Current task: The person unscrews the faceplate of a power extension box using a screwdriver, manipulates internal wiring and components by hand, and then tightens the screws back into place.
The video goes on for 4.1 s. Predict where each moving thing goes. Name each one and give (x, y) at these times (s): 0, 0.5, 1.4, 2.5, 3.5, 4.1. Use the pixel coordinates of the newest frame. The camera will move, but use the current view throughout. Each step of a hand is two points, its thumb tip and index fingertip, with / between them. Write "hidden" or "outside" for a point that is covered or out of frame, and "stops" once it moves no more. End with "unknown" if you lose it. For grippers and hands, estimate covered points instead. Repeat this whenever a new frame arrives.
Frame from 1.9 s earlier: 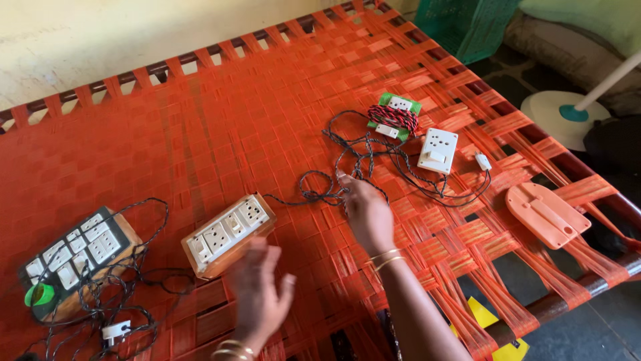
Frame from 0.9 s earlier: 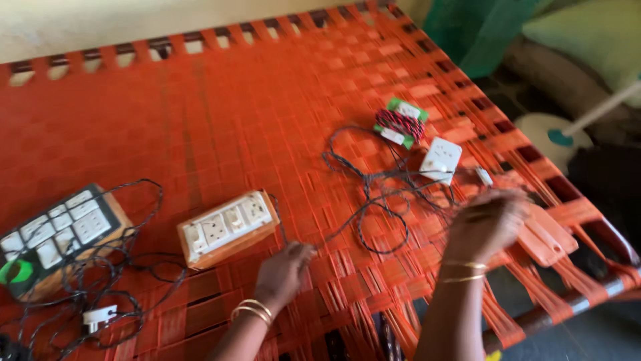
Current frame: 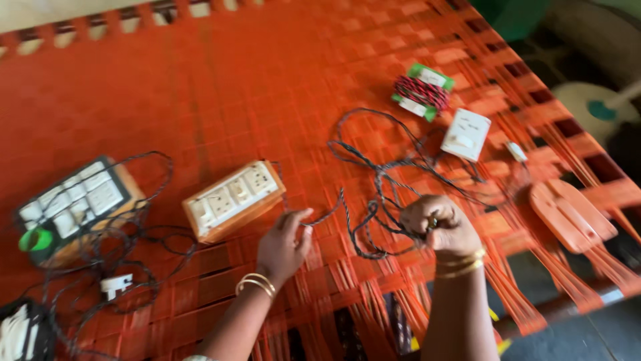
black twisted power cord: (353, 223) (340, 205) (333, 218) (315, 211) (349, 224) (324, 186)
thin black cable with white plug: (461, 191) (462, 193) (471, 188) (479, 196) (466, 213) (459, 211)
small yellow-handled screwdriver: (432, 224) (396, 223) (410, 152) hidden hidden hidden
left hand: (311, 230)/(308, 212) (335, 241)/(327, 215) (299, 266)/(290, 260) (237, 230)/(240, 223) (309, 274)/(321, 248) (317, 266)/(310, 255)
right hand: (438, 240)/(427, 235) (398, 240)/(391, 231) (400, 158)/(399, 162) (405, 168)/(408, 165) (291, 328)/(287, 317) (337, 199)/(335, 188)

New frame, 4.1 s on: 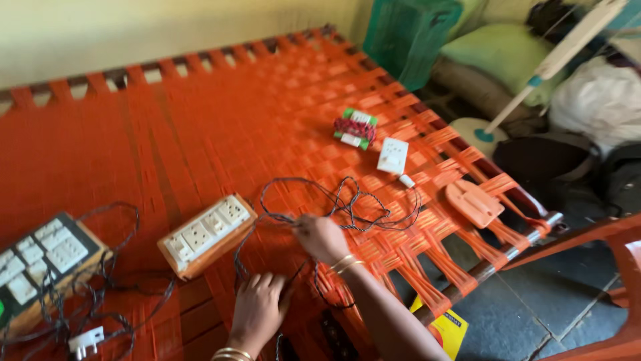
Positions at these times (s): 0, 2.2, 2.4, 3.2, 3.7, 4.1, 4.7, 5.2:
black twisted power cord: (285, 221) (276, 300) (250, 333) (276, 256) (284, 267) (272, 272) (257, 272) (306, 295)
thin black cable with white plug: (396, 223) (534, 322) (571, 359) (341, 168) (380, 181) (403, 186) (388, 233) (408, 232)
small yellow-handled screwdriver: hidden outside outside (340, 201) (424, 218) (388, 247) (294, 321) (454, 298)
left hand: (288, 295)/(281, 286) (160, 272)/(160, 260) (182, 268)/(180, 256) (205, 265)/(204, 261) (214, 282)/(215, 269) (245, 284)/(251, 273) (301, 317)/(289, 276) (274, 294)/(277, 278)
right hand: (298, 231)/(295, 222) outside outside (335, 211)/(336, 209) (421, 213)/(422, 211) (320, 286)/(318, 279) (295, 331)/(298, 312) (438, 258)/(439, 265)

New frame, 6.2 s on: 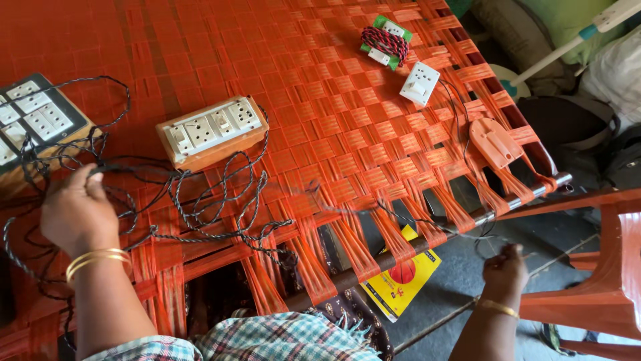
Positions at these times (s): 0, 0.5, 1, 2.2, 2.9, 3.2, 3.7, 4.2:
black twisted power cord: (225, 201) (212, 199) (231, 202) (203, 193) (240, 171) (251, 180) (289, 178) (288, 177)
thin black cable with white plug: (471, 201) (416, 168) (402, 172) (329, 121) stops
small yellow-handled screwdriver: (538, 220) (477, 216) (333, 166) (296, 164) (286, 180) (291, 178) (359, 152) (343, 165)
left hand: (93, 181)/(95, 175) (99, 175)/(94, 168) (160, 176)/(144, 139) (258, 180)/(254, 177) (236, 181)/(237, 180) (250, 184)/(251, 182) (252, 186)/(241, 166) (281, 197)/(279, 191)
right hand: (523, 241)/(516, 243) (472, 211)/(487, 197) (318, 172)/(313, 166) (292, 186)/(277, 164) (277, 189)/(275, 183) (282, 192)/(274, 172) (369, 137)/(366, 138) (342, 148)/(344, 140)

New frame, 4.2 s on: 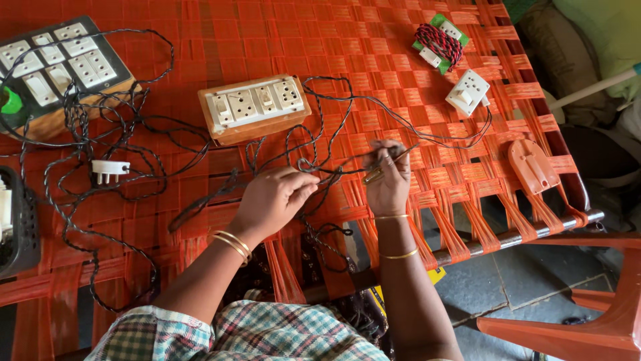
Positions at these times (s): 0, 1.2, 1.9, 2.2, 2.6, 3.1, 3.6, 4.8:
black twisted power cord: (325, 170) (289, 157) (271, 158) (264, 153) (280, 152) (270, 150) (270, 153) (240, 180)
thin black cable with white plug: (436, 140) (429, 136) (459, 132) (462, 132) (443, 133) (440, 182) (433, 194) (401, 229)
small yellow-handled screwdriver: (384, 168) (350, 150) (395, 149) (394, 156) (341, 171) (326, 186) (340, 184) hidden
left hand: (316, 190)/(314, 183) (302, 194)/(303, 188) (190, 125)/(198, 107) (150, 110)/(153, 98) (251, 149)/(245, 116) (310, 180)/(301, 180) (307, 178)/(305, 182) (159, 127)/(168, 120)
right hand: (387, 151)/(390, 143) (348, 152)/(353, 134) (397, 147)/(403, 141) (381, 151)/(394, 147) (343, 168)/(338, 158) (321, 184)/(322, 171) (332, 177)/(334, 175) (361, 321)/(366, 335)

